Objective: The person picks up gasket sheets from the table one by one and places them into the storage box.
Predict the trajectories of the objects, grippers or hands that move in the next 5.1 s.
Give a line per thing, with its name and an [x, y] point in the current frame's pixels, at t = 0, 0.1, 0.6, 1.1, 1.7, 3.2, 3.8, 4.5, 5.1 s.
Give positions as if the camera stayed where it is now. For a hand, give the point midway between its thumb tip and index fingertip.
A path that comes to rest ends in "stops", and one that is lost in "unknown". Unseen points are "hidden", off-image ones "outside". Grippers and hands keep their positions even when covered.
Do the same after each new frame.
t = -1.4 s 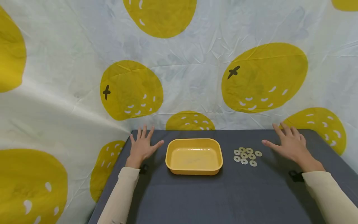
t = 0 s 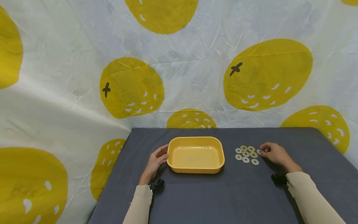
metal washer: [260, 152] [260, 152] [261, 151] [262, 152] [260, 149] [239, 141] [228, 141] [215, 142] [204, 142]
right hand: [265, 152] [265, 152] [266, 152] [264, 152] [264, 151] [241, 143] [231, 143] [217, 144] [206, 144]

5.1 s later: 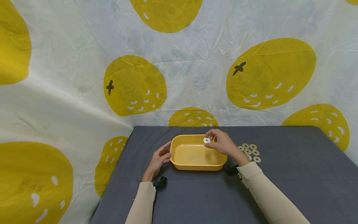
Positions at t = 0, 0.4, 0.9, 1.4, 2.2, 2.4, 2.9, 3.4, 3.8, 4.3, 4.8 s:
metal washer: [207, 141] [200, 142] [193, 144] [187, 146] [183, 148] [183, 147] [183, 148] [184, 148] [184, 151] stops
right hand: [209, 143] [202, 144] [195, 146] [189, 148] [185, 150] [185, 149] [185, 149] [186, 150] [186, 149] [192, 140] [226, 137]

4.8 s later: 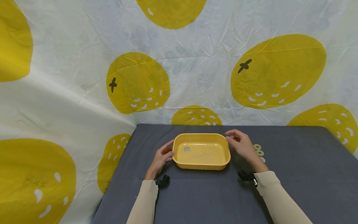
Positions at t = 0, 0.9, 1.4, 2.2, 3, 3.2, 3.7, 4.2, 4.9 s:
metal washer: [257, 147] [257, 147] [257, 147] [258, 145] [259, 142] [257, 141] [249, 139] [243, 139] [234, 149]
right hand: [230, 136] [264, 145] [263, 147] [263, 147] [261, 141] [259, 139] [251, 140] [245, 140] [240, 143]

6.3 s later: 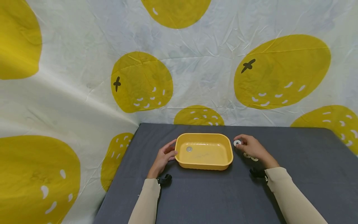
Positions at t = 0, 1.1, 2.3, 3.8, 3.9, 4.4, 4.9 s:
metal washer: [237, 143] [225, 136] [205, 138] [197, 144] stops
right hand: [239, 143] [227, 138] [207, 140] [199, 147] stops

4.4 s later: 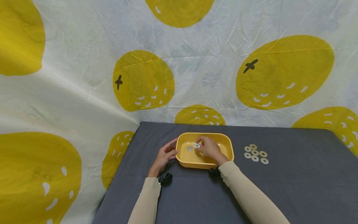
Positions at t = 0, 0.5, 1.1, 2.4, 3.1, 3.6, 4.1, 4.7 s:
right hand: [199, 147] [200, 148] [202, 138] [269, 149] [268, 155] stops

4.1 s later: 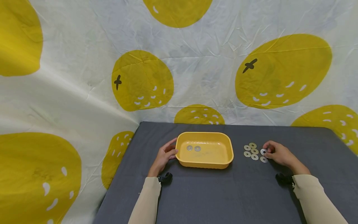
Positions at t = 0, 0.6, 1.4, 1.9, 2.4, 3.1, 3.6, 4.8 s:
metal washer: [263, 152] [266, 151] [263, 148] [259, 146] [254, 143] [246, 140] [238, 140] [211, 141]
right hand: [268, 153] [268, 151] [266, 149] [262, 148] [257, 145] [249, 142] [241, 141] [214, 142]

